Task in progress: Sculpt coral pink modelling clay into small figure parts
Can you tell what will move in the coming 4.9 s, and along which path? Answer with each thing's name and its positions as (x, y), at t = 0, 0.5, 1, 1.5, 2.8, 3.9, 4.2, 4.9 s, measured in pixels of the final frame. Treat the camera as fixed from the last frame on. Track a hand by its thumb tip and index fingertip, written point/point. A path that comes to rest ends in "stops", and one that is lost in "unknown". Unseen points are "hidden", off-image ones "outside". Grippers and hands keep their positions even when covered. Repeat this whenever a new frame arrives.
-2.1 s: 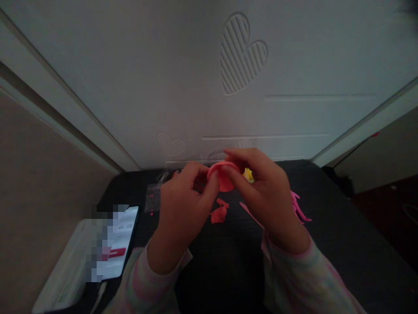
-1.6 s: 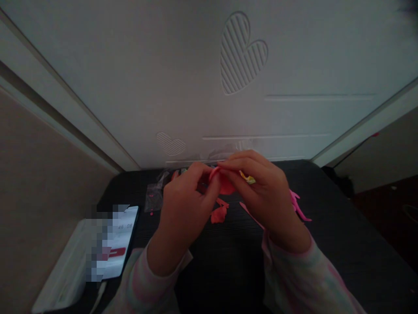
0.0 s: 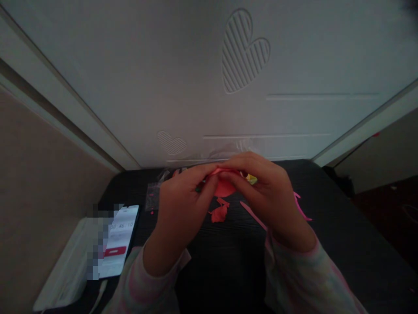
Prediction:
coral pink clay cup-shaped piece: (223, 181) (222, 177) (221, 174) (222, 175) (219, 170) (216, 168) (209, 178) (203, 179)
left hand: (215, 176)/(223, 167) (214, 173)/(217, 165) (214, 173)/(211, 164) (215, 172)/(214, 172) (212, 170)/(215, 158) (213, 170)/(214, 156) (193, 153)/(219, 155) (196, 161)/(215, 167)
right hand: (224, 175)/(215, 171) (225, 172)/(225, 165) (227, 168)/(225, 160) (225, 170)/(224, 165) (221, 168)/(218, 167) (221, 169)/(218, 163) (213, 178)/(216, 163) (216, 196)/(201, 196)

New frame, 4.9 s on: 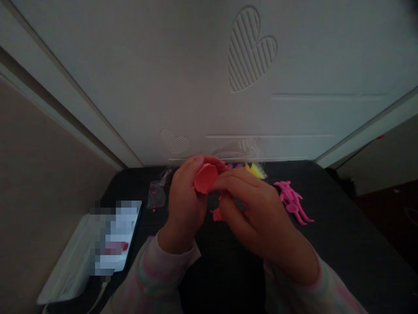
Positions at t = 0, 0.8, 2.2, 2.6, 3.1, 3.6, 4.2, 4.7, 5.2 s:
coral pink clay cup-shaped piece: (206, 178) (229, 188) (199, 177) (204, 176) (203, 179) (205, 179) (204, 179) (208, 181) (222, 174)
left hand: (200, 159)/(219, 166) (227, 177)/(248, 188) (198, 158)/(208, 163) (191, 154)/(212, 155) (194, 156)/(218, 164) (196, 156)/(221, 166) (197, 154)/(219, 165) (200, 154)/(223, 166) (211, 162)/(224, 153)
right hand: (220, 195)/(205, 195) (211, 216)/(210, 217) (202, 196)/(197, 188) (207, 191)/(201, 187) (201, 192)/(199, 185) (203, 194)/(199, 191) (206, 192)/(205, 196) (206, 187)/(203, 191) (232, 162)/(220, 173)

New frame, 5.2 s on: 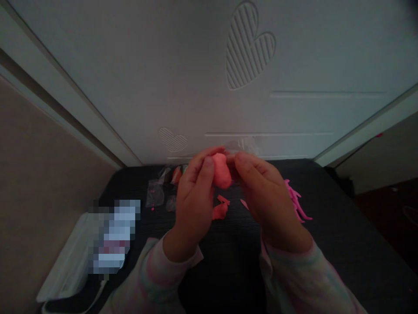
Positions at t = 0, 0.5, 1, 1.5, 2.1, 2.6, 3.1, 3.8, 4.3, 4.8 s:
coral pink clay cup-shaped piece: (221, 171) (215, 169) (213, 167) (215, 165) (211, 166) (215, 170) (219, 174) (212, 169) (208, 169) (207, 175)
left hand: (211, 159)/(223, 150) (201, 154)/(219, 149) (196, 153)/(215, 148) (207, 152)/(220, 147) (193, 151)/(216, 145) (197, 157)/(220, 149) (202, 158)/(225, 151) (192, 152)/(224, 153) (188, 150)/(221, 154) (190, 151)/(217, 153)
right hand: (231, 158)/(219, 170) (223, 167)/(214, 174) (223, 169)/(212, 178) (215, 176)/(212, 181) (215, 178)/(210, 183) (216, 178)/(213, 183) (231, 170)/(219, 184) (214, 183)/(209, 183) (211, 187)/(209, 184) (210, 190)/(205, 182)

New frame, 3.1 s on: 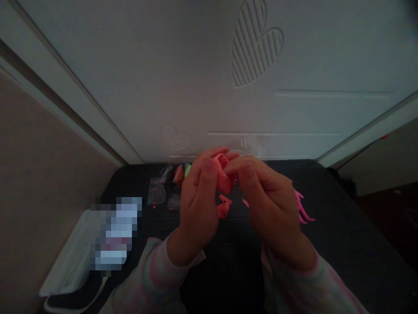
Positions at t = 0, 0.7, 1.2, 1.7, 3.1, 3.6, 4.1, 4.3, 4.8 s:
coral pink clay cup-shaped piece: (222, 174) (214, 169) (211, 169) (209, 175) hidden (209, 235) (210, 235) stops
left hand: (204, 158)/(228, 151) (194, 152)/(227, 153) (190, 150)/(224, 154) (192, 150)/(220, 153) unknown
right hand: (235, 171)/(221, 185) (216, 183)/(211, 183) (214, 188)/(211, 184) (212, 190)/(207, 182) unknown

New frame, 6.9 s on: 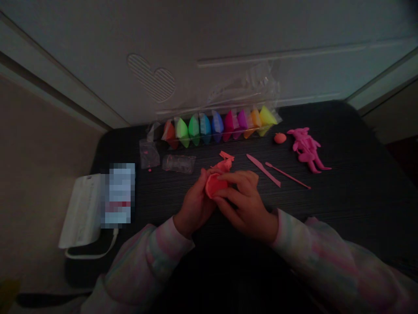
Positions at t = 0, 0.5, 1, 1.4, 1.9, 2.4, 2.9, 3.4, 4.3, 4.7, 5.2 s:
coral pink clay cup-shaped piece: (216, 186) (217, 186) (216, 184) (215, 182) (220, 185) (222, 192) (224, 193) (224, 194) (223, 190) (220, 190) (222, 193)
left hand: (203, 168)/(220, 174) (204, 169)/(221, 174) (204, 168)/(220, 172) (207, 168)/(221, 169) (221, 185)/(226, 170) (221, 188)/(224, 186) (221, 189)/(223, 188) (219, 190)/(222, 188) (219, 185)/(220, 182) (218, 186)/(223, 186) (222, 188)/(223, 187)
right hand: (215, 200)/(214, 197) (215, 200)/(215, 198) (220, 195)/(216, 195) (231, 178)/(229, 177) (226, 180)/(225, 182) (225, 186)/(223, 186) (225, 188)/(223, 188) (226, 189)/(224, 190) (226, 185)/(225, 184) (223, 187)/(222, 186) (222, 189)/(224, 187)

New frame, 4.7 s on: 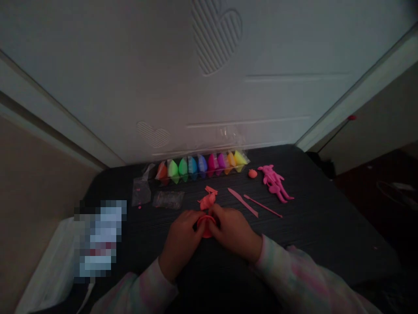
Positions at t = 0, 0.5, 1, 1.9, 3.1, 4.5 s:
coral pink clay cup-shaped piece: (206, 226) (209, 228) (210, 228) (208, 229) (211, 232) (213, 235)

